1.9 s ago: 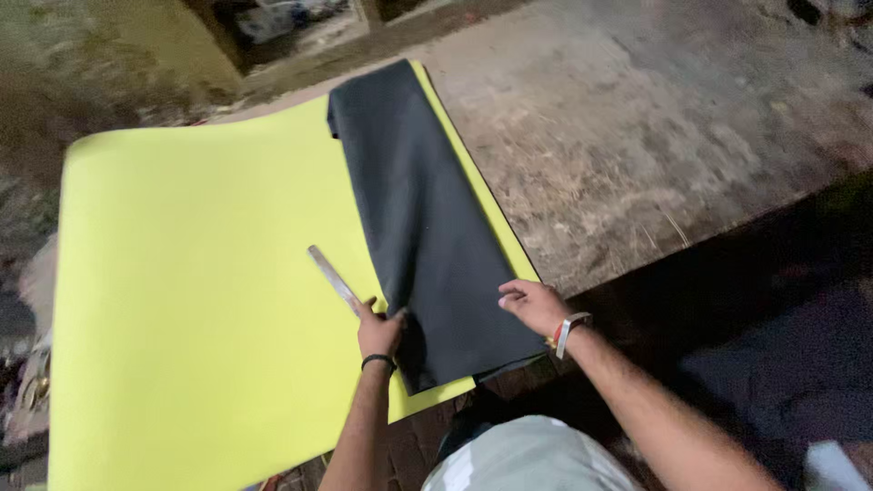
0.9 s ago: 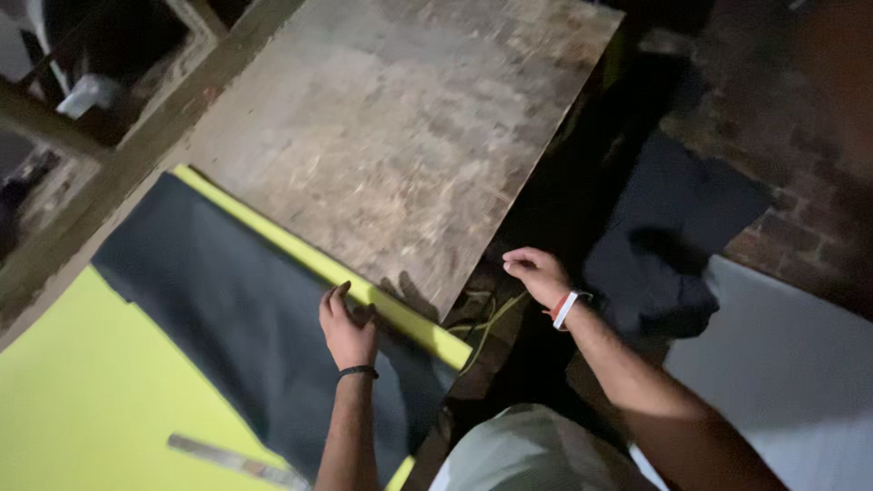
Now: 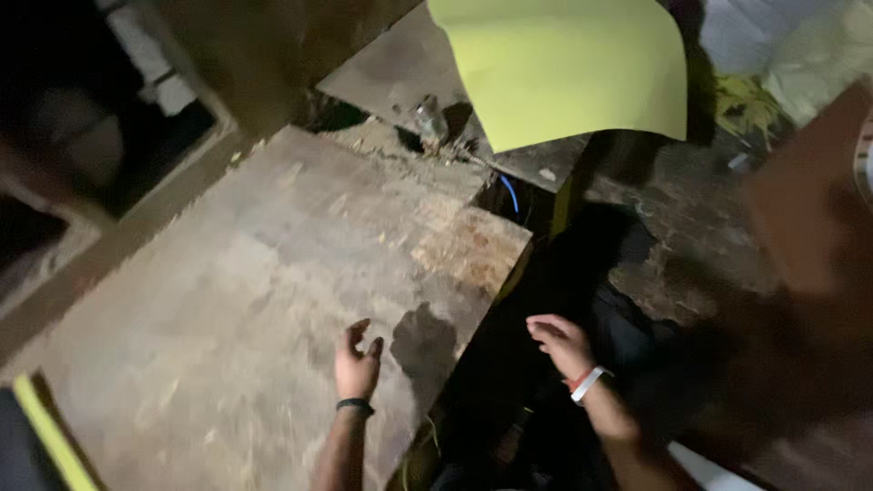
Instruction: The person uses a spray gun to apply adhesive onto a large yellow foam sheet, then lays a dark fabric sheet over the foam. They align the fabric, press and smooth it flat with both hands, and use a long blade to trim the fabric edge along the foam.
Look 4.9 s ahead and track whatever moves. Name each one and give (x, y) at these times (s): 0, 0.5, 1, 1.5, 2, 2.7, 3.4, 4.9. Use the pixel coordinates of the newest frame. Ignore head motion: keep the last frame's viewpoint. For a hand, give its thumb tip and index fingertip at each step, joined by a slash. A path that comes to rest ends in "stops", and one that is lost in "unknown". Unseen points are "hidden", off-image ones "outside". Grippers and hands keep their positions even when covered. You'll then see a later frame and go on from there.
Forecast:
large yellow foam sheet: (566, 65) (566, 65) (566, 65) (561, 48) (570, 18) (396, 188) (426, 213) (389, 250)
left hand: (381, 339)/(367, 321) (409, 295)/(406, 287) (419, 287)/(416, 281) (422, 309)/(415, 305) (392, 311)/(386, 305) (344, 356)/(338, 347) (322, 395)/(318, 399) outside
right hand: (533, 326)/(528, 320) (512, 242)/(512, 236) (543, 164)/(539, 176) (548, 95)/(536, 101) outside outside (525, 225)/(524, 231) (493, 278)/(497, 273)

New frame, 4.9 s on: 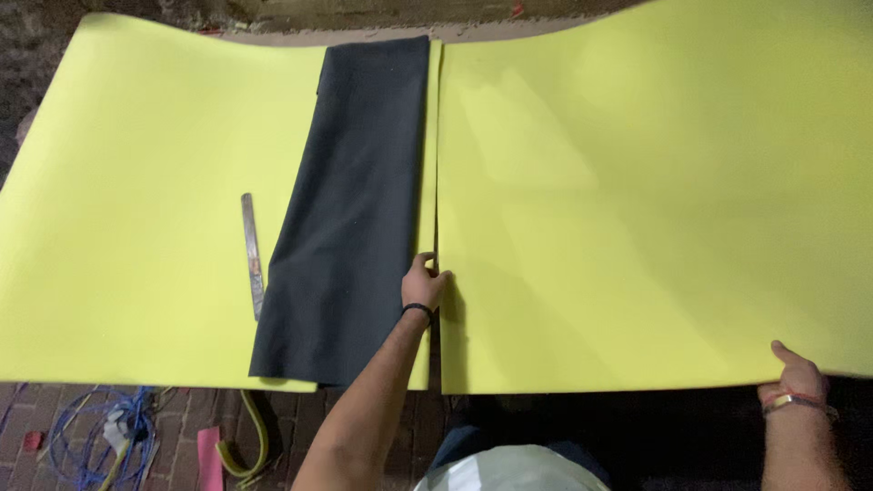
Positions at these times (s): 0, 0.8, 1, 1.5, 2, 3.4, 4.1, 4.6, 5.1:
long metal blade: (252, 255) (252, 255) (252, 255) (252, 255) (252, 255) (252, 255) (252, 255) (252, 255) (254, 288)
large yellow foam sheet: (668, 205) (641, 208) (636, 210) (641, 213) (620, 205) stops
left hand: (447, 270)/(430, 251) (426, 272)/(419, 266) (420, 279)/(421, 269) (446, 324)/(443, 301) (446, 267)/(430, 239) (452, 122)/(448, 104) (450, 82)/(425, 59) (449, 134)/(436, 107) (262, 297)/(216, 285)
right hand: (767, 328)/(771, 329) (756, 346)/(762, 334) (765, 346)/(761, 334) (688, 378)/(726, 373) (463, 310)/(466, 270) (459, 129)/(467, 104) (458, 121)/(466, 93) (455, 118)/(464, 92) (466, 166)/(464, 148)

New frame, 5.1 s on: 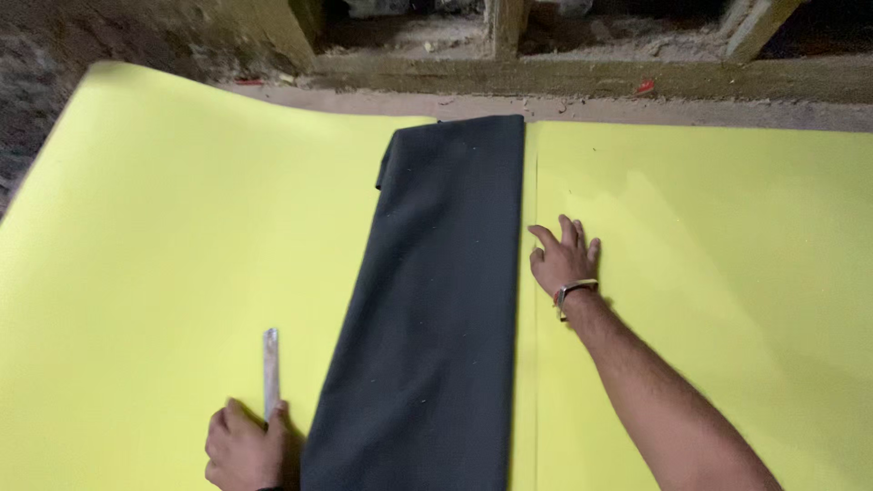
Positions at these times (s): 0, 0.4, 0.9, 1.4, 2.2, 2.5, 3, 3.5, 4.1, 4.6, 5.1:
long metal blade: (271, 406) (285, 384) (531, 276) (550, 189) (544, 191) (544, 189) (542, 186) (544, 205) (556, 245) (602, 188) (594, 189)
small yellow foam strip: hidden hidden hidden hidden hidden hidden hidden hidden (537, 157) (533, 149) (416, 110)
left hand: (280, 404)/(226, 390) (296, 378)/(294, 367) (532, 243)/(532, 231) (527, 177)/(528, 151) (539, 179)/(536, 150) (538, 179)/(541, 150) (537, 180)/(539, 150) (536, 181)/(538, 151) (534, 181)/(536, 150) (535, 170)/(531, 159) (518, 200)/(519, 174)
right hand: (537, 252)/(536, 228) (547, 242)/(559, 219) (540, 351)/(509, 342) (541, 250)/(559, 220) (544, 244)/(555, 220) (544, 240)/(554, 215) (544, 239)/(552, 217) (547, 264)/(557, 241) (558, 328)/(574, 297) (590, 263)/(611, 239) (581, 258)/(599, 236)

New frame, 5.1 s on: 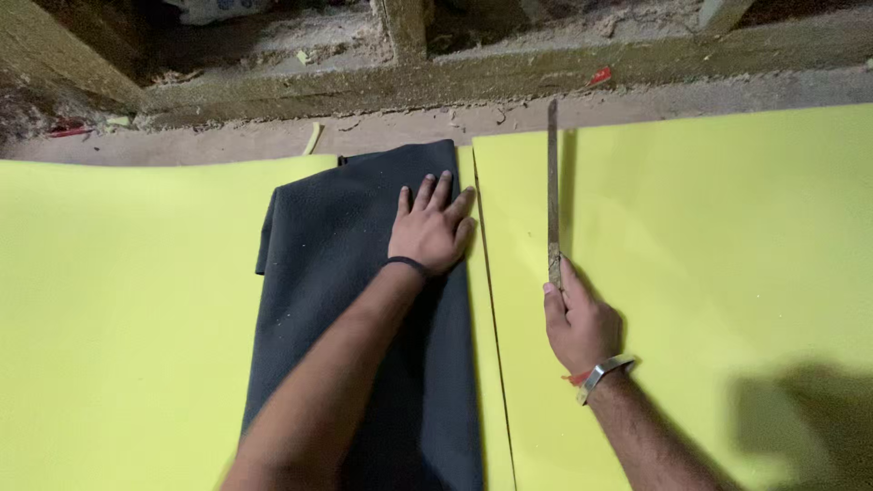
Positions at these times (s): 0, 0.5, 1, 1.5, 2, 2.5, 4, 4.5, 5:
long metal blade: (554, 214) (496, 278) (507, 299) (568, 295) (565, 409) outside outside outside (743, 484)
left hand: (466, 220)/(463, 186) (473, 217)/(474, 184) (474, 215)/(476, 182) (477, 229)/(467, 189) outside/(432, 435) outside outside outside/(475, 483) (501, 428)/(487, 373)
right hand: (549, 285)/(566, 254) (510, 348)/(513, 308) (521, 356)/(528, 317) (557, 355)/(574, 321) (573, 408)/(567, 390) outside outside outside (629, 441)/(661, 395)

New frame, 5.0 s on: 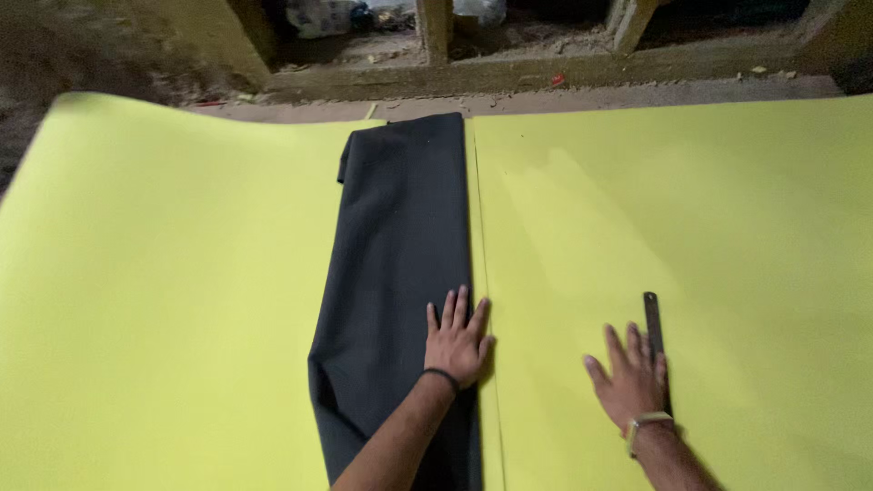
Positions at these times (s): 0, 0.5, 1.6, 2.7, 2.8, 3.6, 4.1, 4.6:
large yellow foam sheet: (703, 293) (703, 293) (703, 293) (703, 293) (703, 293) (682, 311) (698, 338) (699, 361)
left hand: (489, 337)/(481, 299) (479, 231)/(470, 199) (469, 231)/(467, 201) (472, 451)/(470, 415) (464, 460)/(458, 436) (493, 484)/outside (496, 489)/outside (487, 484)/(490, 490)
right hand: (589, 358)/(615, 325) (545, 211)/(569, 184) (474, 177)/(488, 150) (638, 440)/(673, 402) (631, 440)/(667, 404) (870, 463)/(868, 453) (793, 489)/(857, 490) outside

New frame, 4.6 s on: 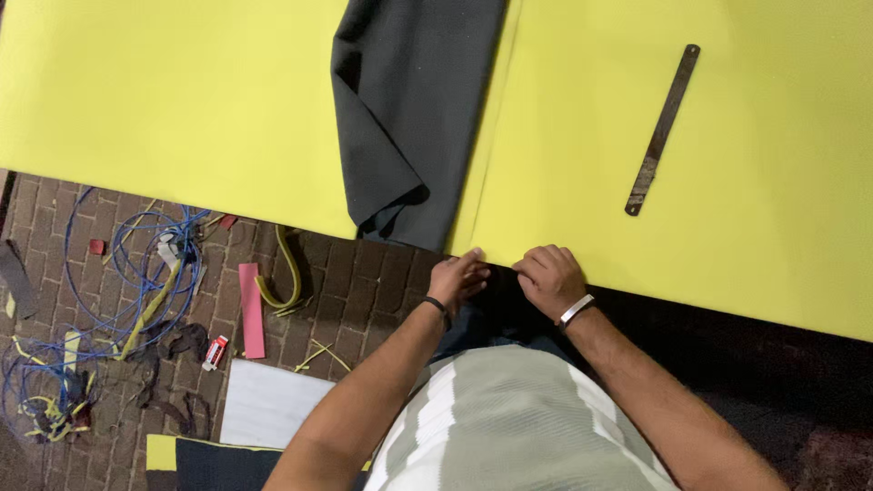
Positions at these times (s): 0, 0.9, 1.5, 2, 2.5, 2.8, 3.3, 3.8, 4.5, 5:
long metal blade: (663, 130) (663, 130) (663, 130) (663, 130) (662, 143) (743, 159) stops
large yellow foam sheet: (716, 123) (769, 112) stops
dark fabric sheet: (413, 89) (413, 89) (413, 89) (413, 89) (435, 75) (457, 73) (493, 92) (503, 112) (501, 139) (501, 139)
left hand: (477, 251)/(479, 260) (488, 235)/(476, 204) (494, 223)/(479, 177) (381, 162)/(333, 140) (389, 152)/(391, 148) (444, 151)/(447, 143) (500, 182)/(511, 162) (521, 211)/(515, 169) (587, 231)/(607, 198) (489, 41)/(471, 7)
right hand: (522, 274)/(520, 268) (523, 239)/(535, 201) (508, 248)/(516, 206) (554, 217)/(570, 192) (627, 202)/(658, 187) (730, 215)/(763, 200) (577, 203)/(596, 175) (648, 257)/(665, 250) (522, 163)/(530, 137) (656, 18)/outside

